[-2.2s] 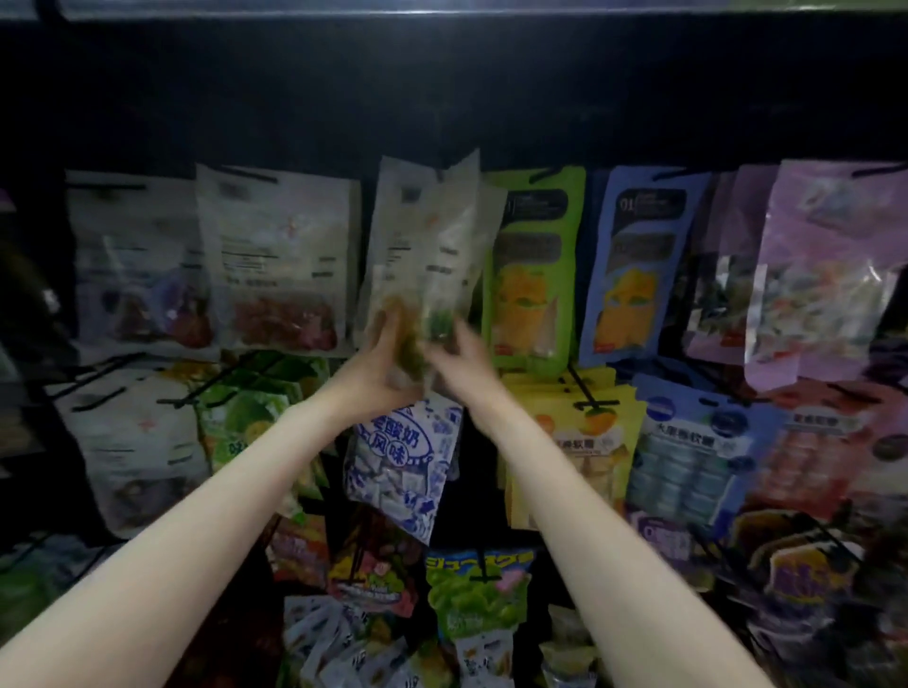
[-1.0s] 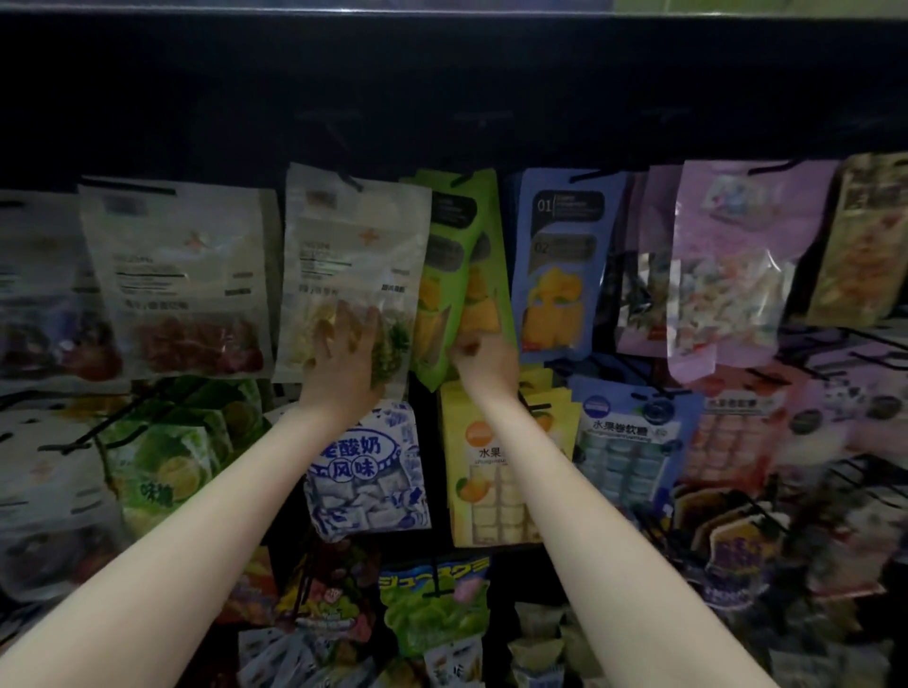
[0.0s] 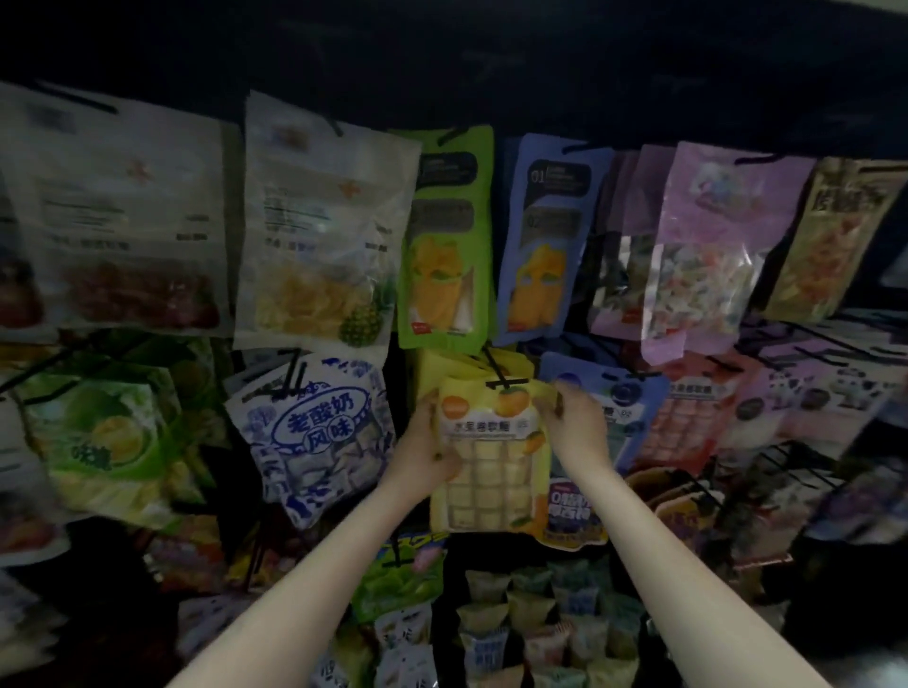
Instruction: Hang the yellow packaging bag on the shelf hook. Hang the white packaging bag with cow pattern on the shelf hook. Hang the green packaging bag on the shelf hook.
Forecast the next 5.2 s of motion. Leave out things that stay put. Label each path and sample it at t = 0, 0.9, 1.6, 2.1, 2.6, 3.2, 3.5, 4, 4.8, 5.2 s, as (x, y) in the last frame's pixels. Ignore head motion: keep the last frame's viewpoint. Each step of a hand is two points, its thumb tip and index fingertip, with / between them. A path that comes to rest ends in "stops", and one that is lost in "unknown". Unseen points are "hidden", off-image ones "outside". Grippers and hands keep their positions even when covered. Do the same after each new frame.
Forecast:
white cow-pattern bag: (848, 401) (848, 401) (848, 401) (869, 389) (842, 393) (883, 385) (903, 392) hidden hidden hidden
left hand: (466, 450)/(442, 388) (510, 471)/(516, 414) (837, 468)/(840, 419) (873, 420)/(882, 380) (835, 408)/(836, 358) (821, 454)/(796, 416) (806, 497)/(772, 473) outside outside outside
right hand: (540, 394)/(541, 388) (650, 498)/(658, 465) outside outside (881, 362)/(868, 355) (900, 405)/(896, 398) (841, 452)/(830, 445) (645, 514)/(629, 487) outside outside

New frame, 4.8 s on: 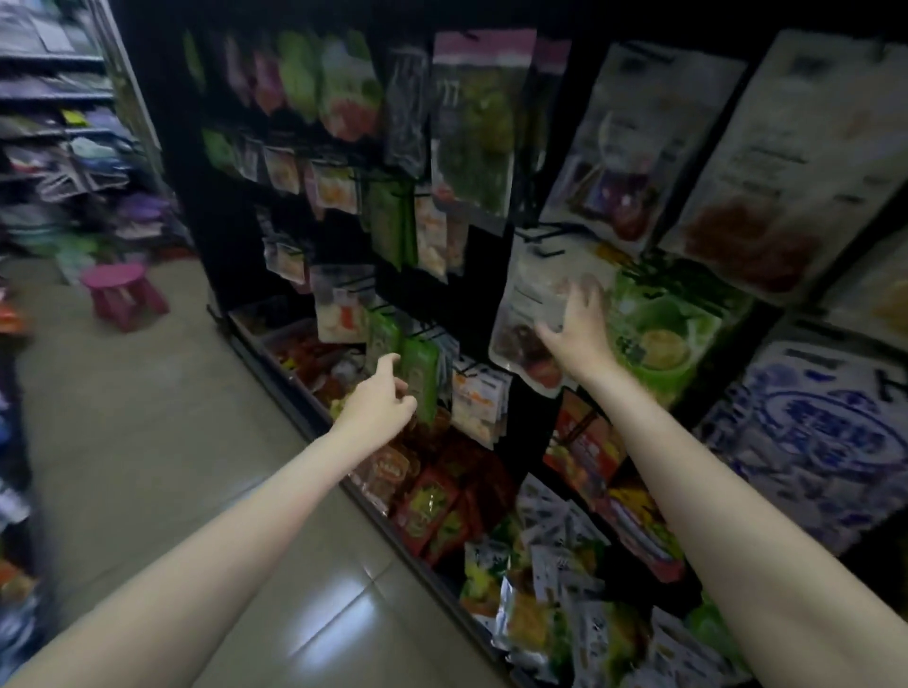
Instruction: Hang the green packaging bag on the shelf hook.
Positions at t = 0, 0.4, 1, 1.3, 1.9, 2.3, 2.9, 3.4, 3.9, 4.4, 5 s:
pink-topped dried kiwi bag: (478, 125) (478, 125) (478, 125) (458, 117) (405, 100) stops
green seaweed bag: (421, 376) (421, 376) (421, 376) (421, 376) (421, 376) (421, 376) (417, 375) (398, 393) (395, 419) (340, 385) (296, 333)
left hand: (412, 393)/(399, 349) (379, 297)/(388, 261) (410, 209)/(418, 183) (393, 201)/(404, 170) (344, 244)/(362, 223) (348, 284)/(371, 263) (360, 315)/(380, 297) (364, 318)/(387, 303) (390, 361)/(413, 354) (322, 340)/(328, 341) (272, 293)/(274, 295)
right hand: (534, 317)/(569, 275) (535, 287)/(583, 238) (494, 139)/(535, 120) (471, 151)/(529, 147) (431, 267)/(449, 277) (420, 346)/(435, 333) (421, 359)/(440, 349) (406, 363)/(420, 365) (411, 385)/(422, 387) (362, 351)/(368, 355) (369, 329)/(391, 318)

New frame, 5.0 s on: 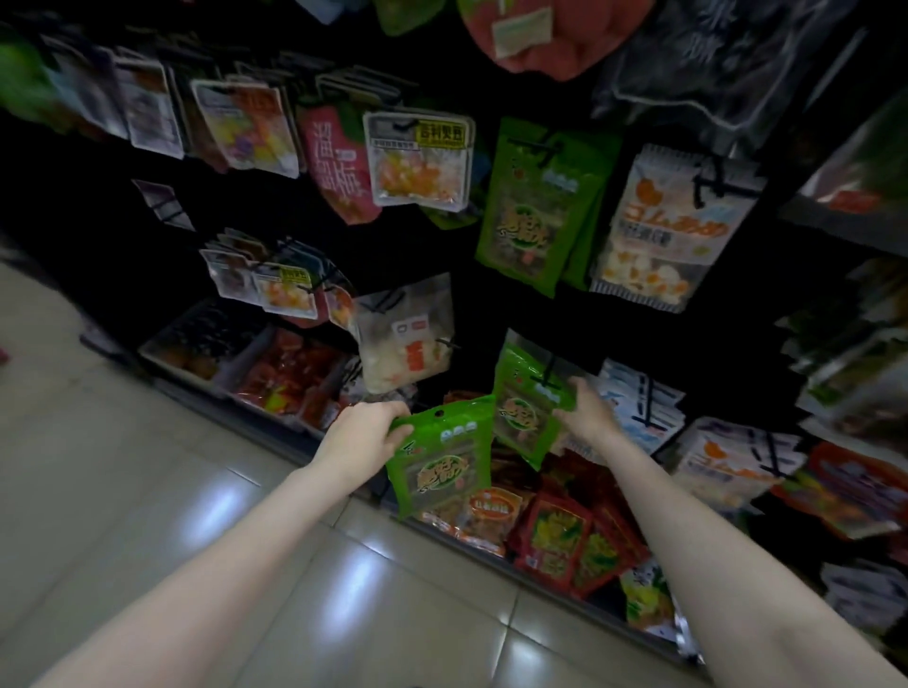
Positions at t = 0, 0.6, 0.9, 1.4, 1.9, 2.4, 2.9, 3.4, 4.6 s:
green seaweed bag: (441, 457) (469, 408) (503, 351) (450, 306) (466, 294) (479, 293) (527, 247) (521, 249) (528, 227)
green seaweed bag: (529, 404) (546, 436) (620, 324) (522, 212) (531, 207) (524, 176) hidden hidden hidden
left hand: (410, 422)/(407, 419) (450, 358)/(451, 351) (480, 302)/(482, 305) (444, 212)/(459, 205) (459, 202)/(475, 197) (473, 221)/(486, 218) (534, 157)/(536, 149) (530, 166)/(531, 156) (524, 326)/(541, 310)
right hand: (553, 409)/(568, 377) (584, 397)/(577, 394) (656, 252)/(645, 254) (591, 183)/(562, 161) (585, 198)/(558, 173) (559, 192)/(547, 191) (569, 149)/(572, 155) (559, 165)/(566, 163) (656, 406)/(668, 388)

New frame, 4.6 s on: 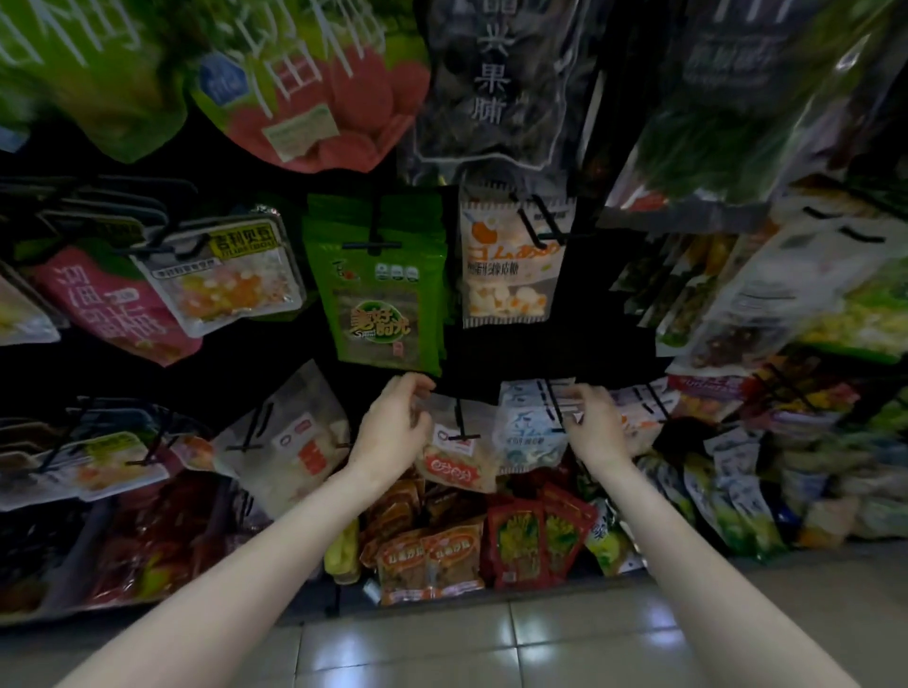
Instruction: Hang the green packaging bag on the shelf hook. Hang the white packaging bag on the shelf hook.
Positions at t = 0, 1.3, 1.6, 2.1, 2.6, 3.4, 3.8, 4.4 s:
white and orange egg gummy bag: (641, 416) (641, 416) (635, 423) (631, 422) (678, 504) (590, 382) (608, 385) (612, 347)
white and purple bear gummy bag: hidden hidden hidden hidden hidden hidden (539, 373) (487, 392)
left hand: (423, 404)/(432, 380) (535, 415)/(540, 384) (558, 432)/(564, 401) (557, 434)/(564, 408) (573, 433)/(572, 403) (564, 319)/(561, 324) (535, 312)/(552, 320) (453, 317)/(464, 329)
right hand: (564, 413)/(566, 391) (699, 418)/(687, 387) (675, 437)/(656, 389) (668, 424)/(661, 408) (704, 455)/(696, 461) (606, 322)/(609, 311) (632, 320)/(626, 310) (619, 277)/(620, 275)

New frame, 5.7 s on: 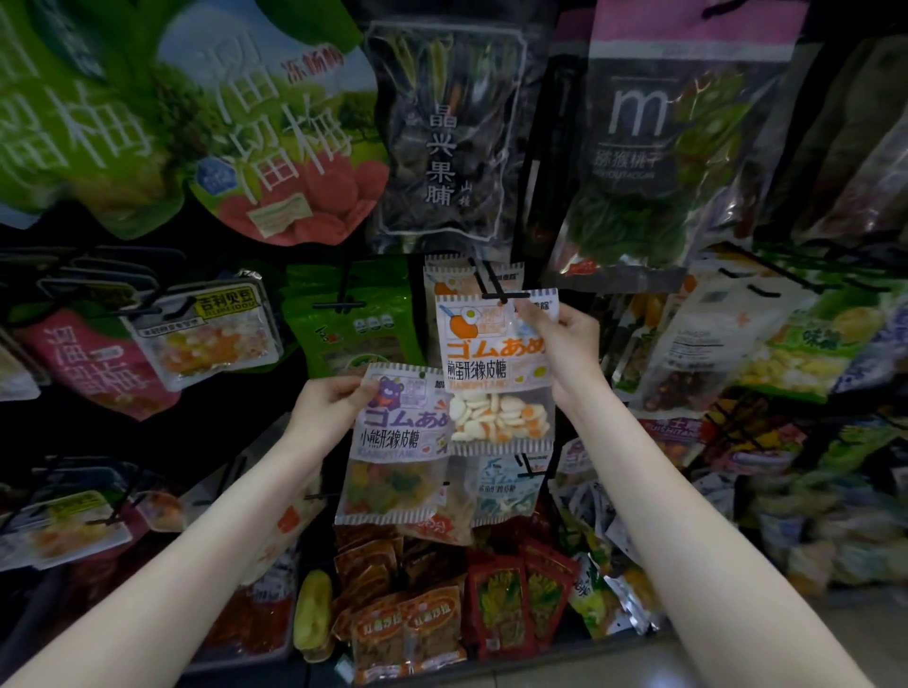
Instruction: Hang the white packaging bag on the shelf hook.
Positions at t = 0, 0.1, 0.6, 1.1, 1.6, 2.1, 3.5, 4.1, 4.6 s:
white and orange egg gummy bag: (498, 373) (498, 374) (471, 340) (478, 331) stops
white and purple bear gummy bag: (397, 445) (397, 450) (375, 463) (558, 541) (619, 516) (613, 482) (599, 461) stops
white bag of dried red dates: (712, 343) (712, 343) (712, 343) (712, 343) (712, 343) (712, 343) (712, 343) (719, 341) (744, 370)
left hand: (378, 374)/(386, 392) (378, 377)/(386, 396) (360, 390)/(369, 413) (540, 474)/(547, 491) (540, 472)/(542, 457) (542, 459)/(544, 455) (535, 466)/(526, 474) (676, 382)/(665, 354) (704, 369)/(708, 369)
right hand: (512, 298)/(518, 320) (514, 300)/(519, 323) (506, 304)/(515, 306) (583, 482)/(587, 484) (621, 493)/(621, 495) (629, 470)/(621, 458) (628, 452)/(621, 450) (736, 360)/(769, 341) (764, 381)/(748, 366)

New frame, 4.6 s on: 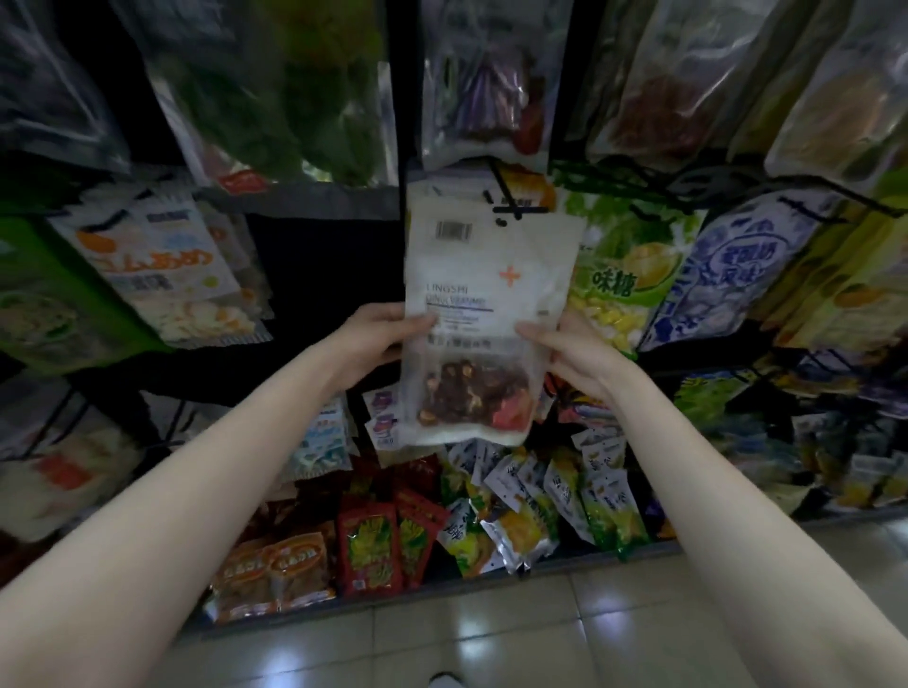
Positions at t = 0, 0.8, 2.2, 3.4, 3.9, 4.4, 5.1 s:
white bag of dried red dates: (482, 319) (563, 111) (553, 56) (517, 10) stops
white and orange egg gummy bag: hidden hidden (503, 269) (518, 240) (519, 277) (370, 347) (63, 303)
left hand: (434, 317)/(444, 317) (489, 88)/outside outside (434, 277)/(431, 212) (471, 284)/(428, 222) (335, 289)/(330, 288) (66, 222)/(66, 208)
right hand: (515, 332)/(507, 315) (646, 47)/outside (617, 9)/outside (509, 239)/(531, 191) (523, 263)/(519, 250) (387, 299)/(410, 314) (163, 206)/(169, 229)

